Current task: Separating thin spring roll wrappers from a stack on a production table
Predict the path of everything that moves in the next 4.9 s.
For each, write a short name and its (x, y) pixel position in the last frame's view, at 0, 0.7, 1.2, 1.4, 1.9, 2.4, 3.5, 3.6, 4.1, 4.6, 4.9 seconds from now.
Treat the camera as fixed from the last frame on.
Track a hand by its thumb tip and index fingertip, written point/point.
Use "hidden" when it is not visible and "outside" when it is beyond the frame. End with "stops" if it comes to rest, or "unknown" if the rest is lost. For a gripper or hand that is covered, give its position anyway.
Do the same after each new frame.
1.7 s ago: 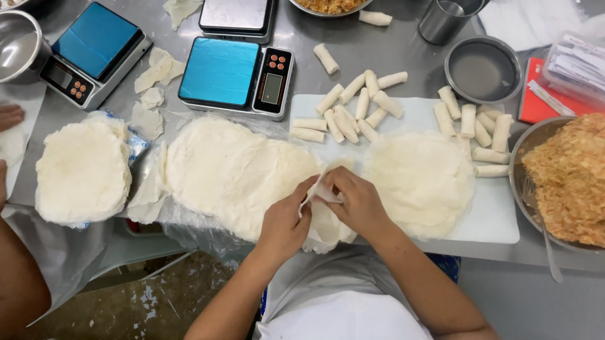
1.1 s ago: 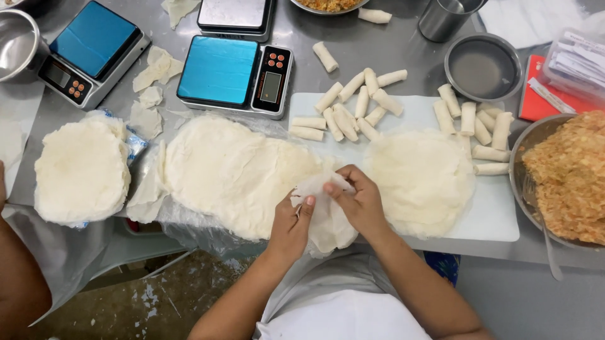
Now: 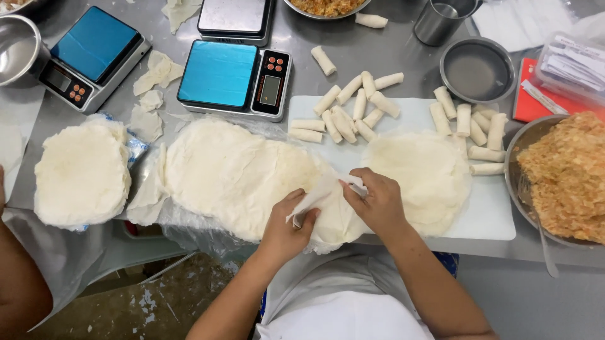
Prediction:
thin translucent spring roll wrapper: (329, 210) (334, 207) (339, 222) (334, 215) (329, 207) (335, 203) (331, 205) (335, 202) (304, 188) (309, 175) (300, 184)
thin round spring roll wrapper: hidden hidden hidden hidden hidden hidden hidden hidden (413, 192) (430, 175) (416, 178)
left hand: (319, 208)/(323, 205) (315, 203)/(308, 228) (313, 211)/(321, 208) (311, 210)/(319, 205) (312, 204)/(315, 200) (313, 193)/(318, 190) (327, 197)/(324, 186) (321, 204)/(322, 206) (284, 168)/(266, 176) (282, 180)/(280, 155) (273, 212)/(255, 184)
right hand: (345, 183)/(351, 181) (368, 188)/(382, 185) (364, 199)/(370, 190) (360, 194)/(369, 193) (368, 186)/(373, 182) (369, 187)/(375, 180) (345, 186)/(356, 185) (364, 181)/(371, 187) (445, 177)/(452, 189) (457, 167)/(473, 139) (344, 194)/(349, 182)

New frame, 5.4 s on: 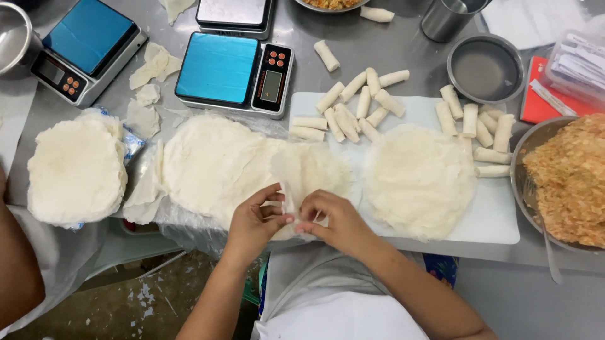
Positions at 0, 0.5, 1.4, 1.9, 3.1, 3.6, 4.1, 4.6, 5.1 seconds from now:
thin translucent spring roll wrapper: (307, 179) (306, 196) (325, 207) (335, 210) (340, 211) (372, 168) (398, 189) (370, 193) (381, 184)
left hand: (294, 221)/(281, 189) (287, 223)/(289, 207) (313, 210)/(312, 198) (318, 216)/(334, 188) (302, 191)/(315, 200) (300, 195)/(320, 184) (371, 196)/(385, 175) (356, 181)/(349, 161) (352, 180)/(351, 168)
right hand: (296, 227)/(306, 222) (312, 199)/(316, 207) (316, 204)/(325, 200) (341, 188)/(348, 200) (378, 189)/(378, 197) (398, 183)/(388, 166) (368, 207)/(385, 167) (373, 178)/(373, 162) (384, 178)/(389, 167)

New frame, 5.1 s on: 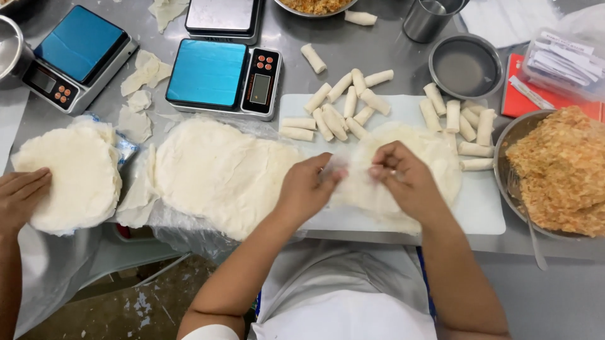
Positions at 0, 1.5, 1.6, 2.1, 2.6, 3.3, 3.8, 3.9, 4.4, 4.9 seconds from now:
thin translucent spring roll wrapper: (369, 178) (372, 202) (369, 200) (366, 196) (359, 195) (360, 194) (363, 194) (361, 192) (355, 188) (434, 177)
left hand: (340, 175)/(340, 163) (343, 181)/(341, 178) (337, 175)/(334, 177) (340, 188)/(339, 184) (360, 190)/(350, 170) (340, 180)/(340, 180) (344, 185)/(339, 181) (336, 180)/(332, 177) (322, 164)/(327, 162) (290, 162)/(289, 151)
right hand: (371, 171)/(375, 160) (356, 186)/(369, 178) (364, 177)/(373, 180) (370, 185)/(377, 184) (364, 180)/(366, 175) (368, 176)/(377, 183) (371, 172)/(381, 176) (390, 168)/(392, 179) (390, 170)/(395, 179) (460, 172)/(465, 141)

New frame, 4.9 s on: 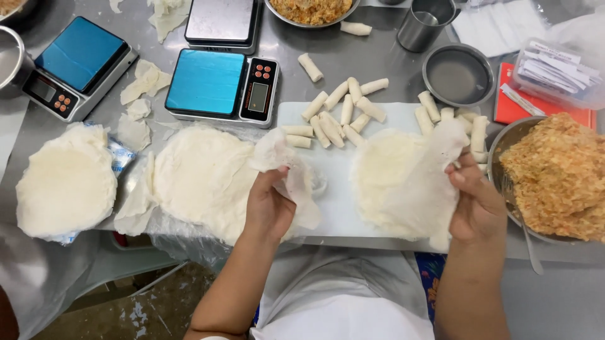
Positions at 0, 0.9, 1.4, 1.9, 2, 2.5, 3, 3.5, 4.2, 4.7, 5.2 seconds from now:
thin translucent spring roll wrapper: (430, 184) (438, 161) (399, 182) stops
thin translucent spring roll wrapper: (288, 175) (404, 199) hidden hidden hidden hidden hidden hidden hidden hidden hidden
small bunch of spring roll wrappers: hidden hidden hidden (265, 190) (265, 190) (265, 190) (265, 190) (265, 190) (265, 190) (249, 206) (257, 195)
left hand: (288, 169)/(288, 159) (377, 165)/(384, 158) (268, 189)/(262, 166) (237, 195)/(230, 166) (225, 187)/(217, 164) (187, 189)/(192, 177) (193, 213)/(204, 199) (209, 211)/(212, 204) (189, 223)/(195, 207) (194, 225)/(204, 211) (228, 212)/(221, 199)
right hand: (455, 178)/(459, 148) (474, 185)/(481, 178) (433, 209)/(422, 206) (316, 220)/(319, 192) (275, 246)/(270, 215) (242, 250)/(232, 210) (246, 220)/(251, 218) (234, 231)/(239, 212) (221, 228)/(232, 211) (249, 193)/(251, 192) (268, 182)/(271, 172)

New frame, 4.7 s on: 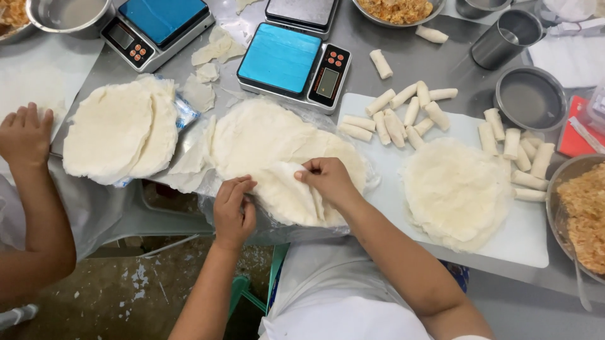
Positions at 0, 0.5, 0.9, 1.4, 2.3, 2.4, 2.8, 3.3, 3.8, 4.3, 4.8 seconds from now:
small bunch of spring roll wrappers: (298, 189) (307, 180) (317, 175) (328, 164) (423, 84) (360, 116) (331, 170) (343, 181) (357, 200) (369, 190) (470, 170)
left hand: (244, 196)/(257, 185) (278, 191)/(274, 177) (304, 181)/(288, 150) (312, 170)/(291, 146) (321, 164)/(297, 131) (306, 167)/(314, 133) (326, 194)/(309, 146) (341, 188)/(323, 151) (324, 189)/(341, 168) (353, 212)/(354, 161) (310, 172)/(312, 158)
right hand: (299, 177)/(299, 176) (320, 169)/(323, 161) (333, 160)/(330, 156) (333, 161)/(344, 130) (452, 95)/(445, 85) (371, 128)/(356, 122) (323, 187)/(328, 150) (347, 172)/(348, 157) (347, 178)/(364, 161) (369, 179)/(358, 171) (525, 151)/(511, 152)

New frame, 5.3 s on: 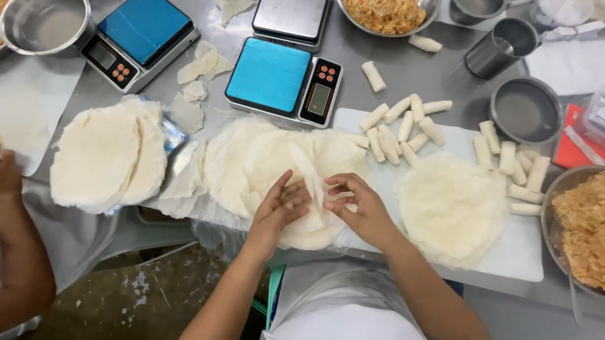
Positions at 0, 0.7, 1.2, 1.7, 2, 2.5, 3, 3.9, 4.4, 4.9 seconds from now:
small bunch of spring roll wrappers: (317, 178) (317, 173) (319, 183) (337, 210) (353, 217) (370, 223) (379, 235) (365, 230) (407, 226) (397, 227)
left hand: (290, 207)/(291, 173) (304, 200)/(302, 185) (292, 195)/(294, 177) (323, 204)/(325, 200) (354, 217)/(348, 200) (337, 220)/(349, 203) (373, 233)/(369, 217) (341, 216)/(350, 217) (389, 231)/(404, 204) (388, 226)/(398, 214)
right hand: (326, 206)/(326, 181) (313, 196)/(316, 197) (338, 186)/(345, 193) (346, 192)/(353, 183) (354, 205)/(356, 192) (386, 195)/(395, 199) (399, 216)/(407, 216) (404, 199)/(410, 206) (420, 217)/(429, 221) (407, 229)/(418, 226)

